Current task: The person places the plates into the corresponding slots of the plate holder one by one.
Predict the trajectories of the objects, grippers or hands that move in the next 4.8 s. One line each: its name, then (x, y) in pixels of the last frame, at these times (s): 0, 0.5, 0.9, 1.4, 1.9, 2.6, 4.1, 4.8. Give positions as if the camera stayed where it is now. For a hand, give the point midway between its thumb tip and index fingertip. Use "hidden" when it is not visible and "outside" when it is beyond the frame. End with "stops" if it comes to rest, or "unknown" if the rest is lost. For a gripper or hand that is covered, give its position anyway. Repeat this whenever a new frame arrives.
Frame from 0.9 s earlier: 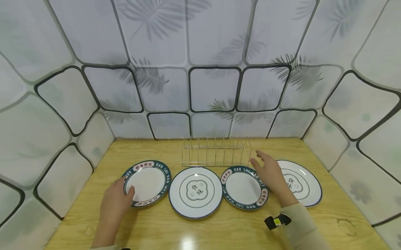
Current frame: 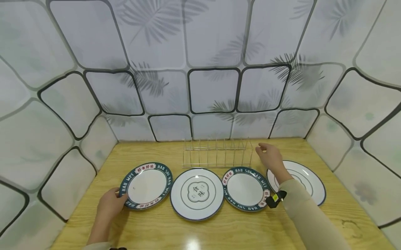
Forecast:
green-rimmed white plate: (146, 185) (146, 186) (146, 185) (146, 185) (143, 183) (138, 169) (159, 142) (168, 138)
left hand: (123, 191) (123, 192) (123, 192) (121, 190) (117, 188) (115, 177) (142, 147) (154, 141)
right hand: (258, 145) (252, 147) (252, 148) (252, 148) (251, 148) (247, 149) stops

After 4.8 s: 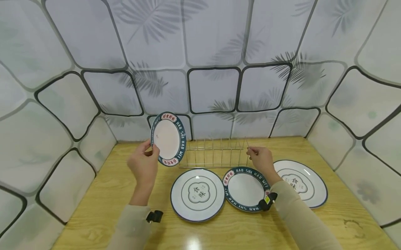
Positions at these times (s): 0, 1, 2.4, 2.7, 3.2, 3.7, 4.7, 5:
green-rimmed white plate: (168, 139) (178, 135) (184, 133) (185, 134) (184, 132) (185, 133) (188, 136) (188, 136)
left hand: (154, 142) (167, 135) (181, 135) (181, 137) (182, 137) (183, 138) (170, 171) (170, 178)

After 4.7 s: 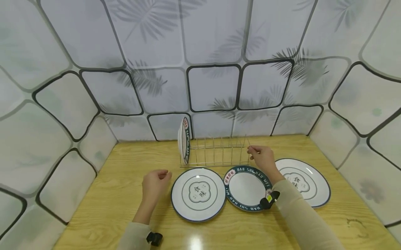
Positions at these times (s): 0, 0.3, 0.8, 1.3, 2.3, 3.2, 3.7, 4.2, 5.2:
white plate with thin blue rim and center emblem: (199, 194) (199, 194) (199, 194) (197, 194) (195, 188) (190, 161) (189, 145) (187, 138) (188, 135)
left hand: (170, 171) (170, 178) (176, 187) (174, 187) (174, 174) (173, 150) (176, 135) (176, 129) (181, 126)

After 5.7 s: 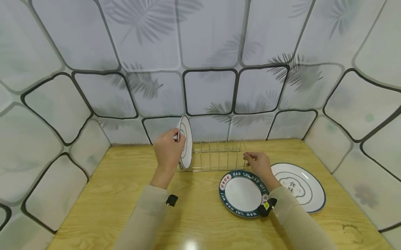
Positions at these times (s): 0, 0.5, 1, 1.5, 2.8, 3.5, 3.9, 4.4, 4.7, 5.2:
left hand: (179, 132) (180, 135) (181, 136) (181, 136) (181, 137) (166, 145) (170, 154) (178, 162) stops

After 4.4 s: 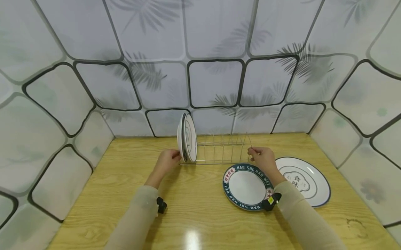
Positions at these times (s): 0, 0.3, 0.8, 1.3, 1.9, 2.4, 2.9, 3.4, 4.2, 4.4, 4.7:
right hand: (249, 149) (249, 150) (250, 151) (252, 151) (259, 159) (250, 173) (237, 182) (227, 191) (229, 197) (230, 198) (234, 198)

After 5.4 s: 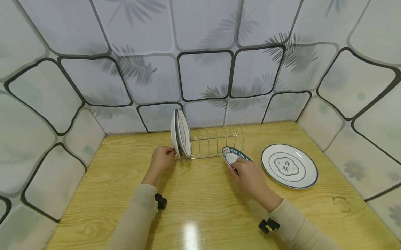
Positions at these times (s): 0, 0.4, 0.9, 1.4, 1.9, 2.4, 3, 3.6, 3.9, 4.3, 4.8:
green-rimmed white plate: (240, 163) (235, 156) (234, 158) (223, 149) (210, 138) (200, 132) (196, 132) (194, 133) (194, 134) (193, 134) (191, 131)
right hand: (231, 170) (233, 162) (236, 154) (230, 147) (216, 137) (205, 129) (198, 129) (195, 131) (194, 131) (192, 132) (187, 136)

